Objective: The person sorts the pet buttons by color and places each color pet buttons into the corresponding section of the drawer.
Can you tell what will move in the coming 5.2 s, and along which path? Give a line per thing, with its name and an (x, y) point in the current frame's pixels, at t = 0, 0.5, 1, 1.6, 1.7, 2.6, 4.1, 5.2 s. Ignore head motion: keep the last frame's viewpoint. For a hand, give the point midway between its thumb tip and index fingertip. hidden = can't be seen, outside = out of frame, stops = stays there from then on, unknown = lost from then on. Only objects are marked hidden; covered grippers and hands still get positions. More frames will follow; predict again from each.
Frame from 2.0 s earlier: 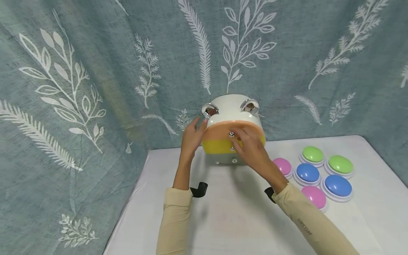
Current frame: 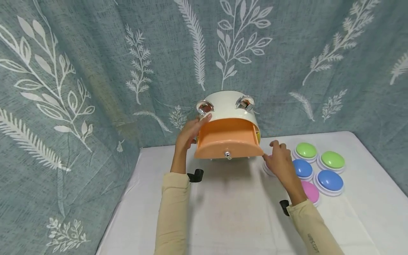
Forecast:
pink pet button: (267, 167) (270, 164) (276, 154) (238, 124) (230, 125) (204, 137) (212, 139) (212, 139)
pink pet button: (310, 193) (310, 193) (310, 193) (310, 193) (310, 193) (310, 193) (310, 193) (301, 189)
right hand: (257, 149) (260, 162) (266, 153) (228, 123) (221, 124) (199, 139) (279, 160) (282, 186)

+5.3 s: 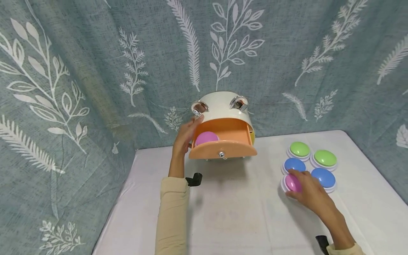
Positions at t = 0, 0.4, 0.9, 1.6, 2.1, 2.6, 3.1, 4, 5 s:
orange drawer: (224, 142) (224, 142) (224, 142) (224, 142) (224, 142) (224, 142) (221, 145) (220, 129) (223, 128)
yellow drawer: (253, 137) (253, 137) (253, 137) (253, 137) (253, 137) (253, 137) (253, 137) (253, 137) (224, 144)
pink pet button: (292, 184) (285, 152) (247, 128) (233, 134) (234, 136) (234, 137) (234, 137) hidden hidden
right hand: (276, 180) (269, 150) (235, 127) (223, 135) (222, 138) (232, 141) (209, 152) (211, 131) (215, 150)

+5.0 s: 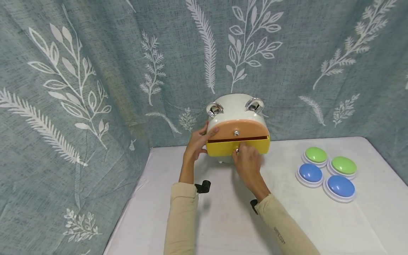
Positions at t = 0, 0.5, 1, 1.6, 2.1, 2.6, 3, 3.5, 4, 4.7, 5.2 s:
yellow drawer: (237, 146) (238, 152) (238, 155) stops
blue pet button: (310, 174) (310, 174) (310, 174) (310, 174) (310, 174) (306, 172) (305, 171) (301, 150) (235, 145) (216, 154) (218, 155)
right hand: (229, 151) (228, 162) (229, 167) (234, 171) (290, 166) (294, 171) (292, 168) (283, 147) (223, 144) (208, 154) (211, 150)

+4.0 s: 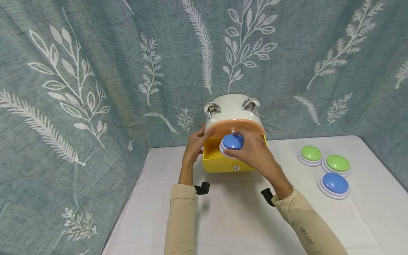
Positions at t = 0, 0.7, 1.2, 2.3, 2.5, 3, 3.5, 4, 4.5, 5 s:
blue pet button: (232, 144) (214, 153) (216, 154) stops
blue pet button: (335, 185) (335, 185) (335, 185) (329, 182) (329, 182) (328, 178) (322, 165) (308, 156) (291, 147) (250, 141)
right hand: (220, 143) (206, 153) (209, 149) (316, 176) (316, 179) (316, 175) (310, 163) (294, 152) (275, 146) (237, 142)

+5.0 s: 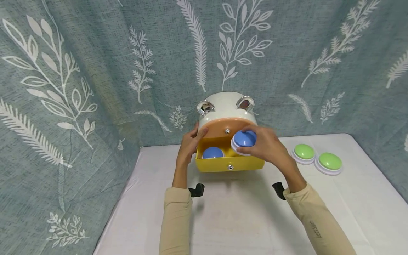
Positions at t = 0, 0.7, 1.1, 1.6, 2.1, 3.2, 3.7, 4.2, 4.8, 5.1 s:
yellow drawer: (229, 157) (229, 157) (229, 157) (229, 157) (230, 155) (227, 144) stops
gray-green drawer: hidden hidden hidden hidden hidden (220, 156) (220, 156) (225, 156) (225, 157) (229, 162)
blue pet button: (244, 141) (239, 147) (240, 152) (244, 152) (244, 152) hidden hidden hidden hidden hidden
right hand: (231, 142) (227, 149) (233, 151) (234, 147) (219, 166) (216, 146) (218, 146) (220, 153) (219, 161) (221, 171)

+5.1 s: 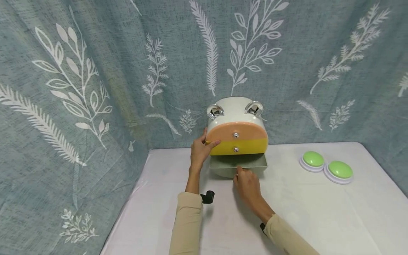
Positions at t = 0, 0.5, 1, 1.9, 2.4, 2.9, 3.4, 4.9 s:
green pet button: (313, 160) (313, 160) (313, 160) (309, 158) (308, 158) (305, 153) (283, 153) (231, 164)
right hand: (229, 175) (229, 182) (229, 185) (294, 155) (296, 158) (294, 153) (269, 153) (225, 164)

